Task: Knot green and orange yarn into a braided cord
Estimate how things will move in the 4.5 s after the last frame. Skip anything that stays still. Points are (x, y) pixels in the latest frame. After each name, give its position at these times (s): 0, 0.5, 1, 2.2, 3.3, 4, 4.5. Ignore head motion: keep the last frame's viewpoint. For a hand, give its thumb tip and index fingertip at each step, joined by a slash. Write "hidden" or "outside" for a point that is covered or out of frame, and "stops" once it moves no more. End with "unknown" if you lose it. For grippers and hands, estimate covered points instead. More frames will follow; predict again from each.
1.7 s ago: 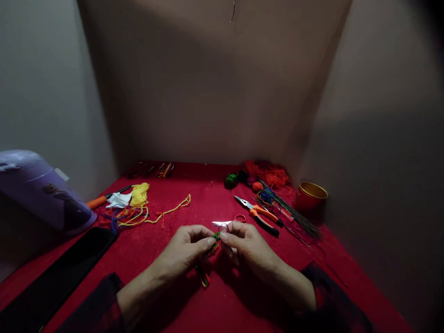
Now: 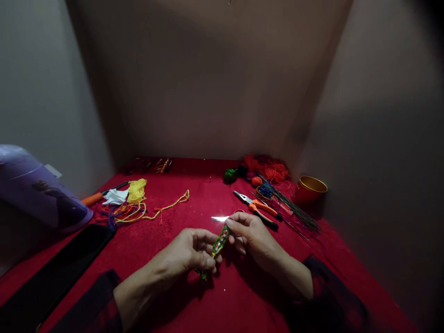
green braided yarn cord with ring: (219, 245) (220, 245) (220, 245) (212, 250) (206, 240) (207, 234) (204, 231)
left hand: (219, 266)/(228, 245) (221, 249)/(227, 245) (221, 256)/(225, 245) (218, 239)/(215, 240) (214, 237)/(211, 226) (211, 229)/(207, 219) (210, 227)/(205, 217)
right hand: (227, 220)/(228, 228) (230, 215)/(232, 224) (230, 216)/(233, 225) (224, 232)/(218, 224) (217, 245)/(209, 239) (208, 244)/(212, 253) (222, 234)/(215, 229)

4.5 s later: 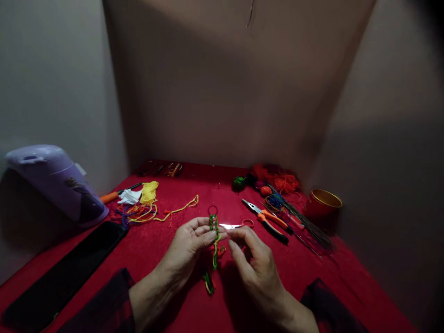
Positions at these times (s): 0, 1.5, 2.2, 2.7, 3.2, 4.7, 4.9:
green braided yarn cord with ring: (215, 237) (213, 246) (209, 245) (190, 215) (183, 183) (223, 247) (224, 239)
left hand: (221, 233)/(216, 223) (218, 228)/(212, 238) (211, 220)/(209, 230) (200, 199)/(199, 199) (183, 164)/(180, 164) (232, 252)/(230, 248) (233, 242)/(226, 239)
right hand: (232, 241)/(226, 236) (216, 261)/(218, 271) (215, 265)/(217, 274) (215, 256)/(217, 269) (217, 261)/(219, 273) (238, 231)/(239, 230) (241, 229)/(241, 228)

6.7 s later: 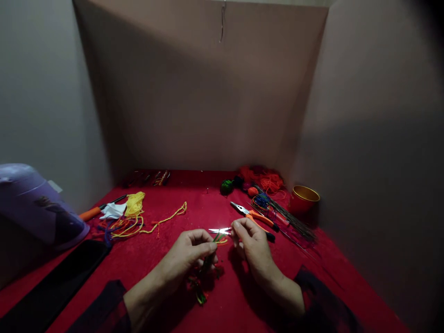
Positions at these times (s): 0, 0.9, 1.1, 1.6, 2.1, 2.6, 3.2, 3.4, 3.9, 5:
green braided yarn cord with ring: (210, 253) (192, 229) (188, 229) (178, 224) (172, 218) (152, 207) (178, 226) (182, 228) (188, 236) (189, 242)
long thin metal needle: (293, 241) hidden hidden hidden hidden (267, 209) (268, 170) (255, 166) (239, 246) (209, 287)
left hand: (219, 244)/(213, 249) (199, 220)/(194, 223) (195, 217)/(191, 221) (186, 211)/(182, 212) (179, 207)/(175, 208) (156, 198)/(155, 199) (188, 214)/(183, 217) (193, 217)/(187, 222) (199, 223)/(193, 225) (202, 227)/(199, 230)
right hand: (233, 221)/(234, 231) (287, 207)/(286, 212) (289, 220)/(284, 222) (285, 220)/(282, 223) (252, 211)/(258, 211) (249, 203)/(252, 198) (260, 163)/(257, 162) (257, 167)/(262, 163) (243, 208)/(237, 223) (203, 251)/(200, 260)

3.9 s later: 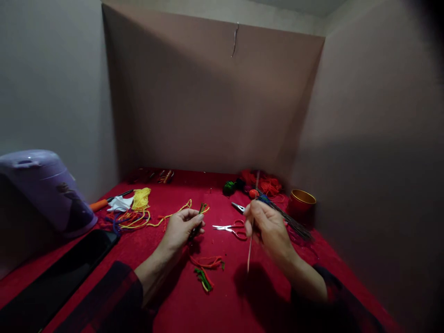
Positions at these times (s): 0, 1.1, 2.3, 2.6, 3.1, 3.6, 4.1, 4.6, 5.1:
green braided yarn cord with ring: (196, 227) (198, 232) (200, 234) (200, 232) (198, 234) (198, 235) (201, 235) stops
long thin metal needle: (253, 227) (221, 267) (224, 269) (224, 268) (223, 268) (226, 266) (225, 270) stops
left hand: (207, 215)/(201, 218) (210, 219)/(206, 223) (213, 220)/(208, 228) (212, 218)/(207, 225) (212, 218)/(209, 226) (212, 223)/(211, 221) (214, 222)/(210, 214) stops
right hand: (251, 201)/(244, 215) (211, 240)/(207, 250) (212, 239)/(209, 251) (213, 240)/(208, 251) (213, 240)/(208, 253) (215, 237)/(212, 247) (212, 241)/(209, 253) stops

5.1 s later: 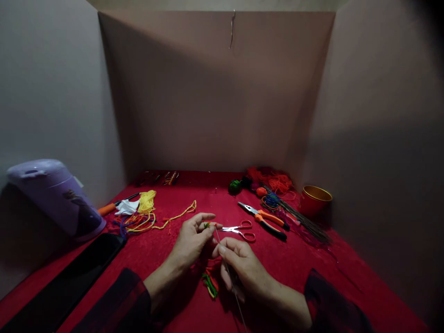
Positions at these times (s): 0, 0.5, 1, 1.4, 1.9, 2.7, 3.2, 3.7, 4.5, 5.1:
green braided yarn cord with ring: (207, 240) (207, 240) (208, 240) (212, 242) (218, 242) (211, 242) stops
long thin metal needle: (231, 279) (231, 277) (235, 262) (231, 283) (234, 284) (235, 277) (233, 278) (234, 279) stops
left hand: (220, 226)/(216, 217) (220, 225)/(215, 216) (222, 227)/(217, 216) (220, 222)/(215, 216) (222, 226)/(218, 232) (219, 224)/(216, 228) (221, 227)/(218, 235) (222, 229)/(218, 232) (223, 228)/(219, 235) (224, 230)/(219, 238)
right hand: (219, 245)/(215, 256) (220, 243)/(217, 254) (227, 234)/(226, 244) (211, 253)/(213, 252) (214, 246)/(216, 252) (227, 235)/(221, 246) (221, 243)/(216, 253) (219, 245)/(214, 254) (223, 241)/(219, 250) (220, 245)/(216, 256)

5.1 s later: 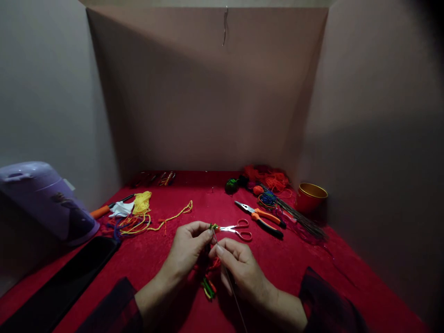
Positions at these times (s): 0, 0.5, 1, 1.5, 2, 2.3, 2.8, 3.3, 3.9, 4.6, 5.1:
green braided yarn cord with ring: (210, 243) (210, 244) (211, 244) (211, 243) (212, 246) (210, 244) (205, 243) (206, 244) (214, 243) (224, 242) (220, 240)
long thin metal needle: (230, 281) (232, 282) (234, 282) (235, 281) (239, 275) (239, 272) (241, 260) (303, 202) (311, 242) stops
left hand: (219, 230)/(215, 239) (219, 231)/(215, 244) (218, 230)/(217, 242) (219, 231)/(218, 240) (223, 233)/(222, 240) (217, 226)/(216, 238) (214, 223)/(211, 234) (212, 222)/(211, 230) (214, 231)/(209, 220) (223, 240)/(224, 249) (228, 245)/(222, 246)
right hand: (215, 246)/(212, 257) (216, 248)/(213, 258) (216, 245)/(214, 256) (218, 245)/(217, 256) (227, 233)/(221, 243) (228, 231)/(223, 240) (224, 229)/(222, 245) (289, 178)/(284, 177) (212, 260)/(209, 246) (222, 247)/(221, 243) (226, 231)/(229, 241)

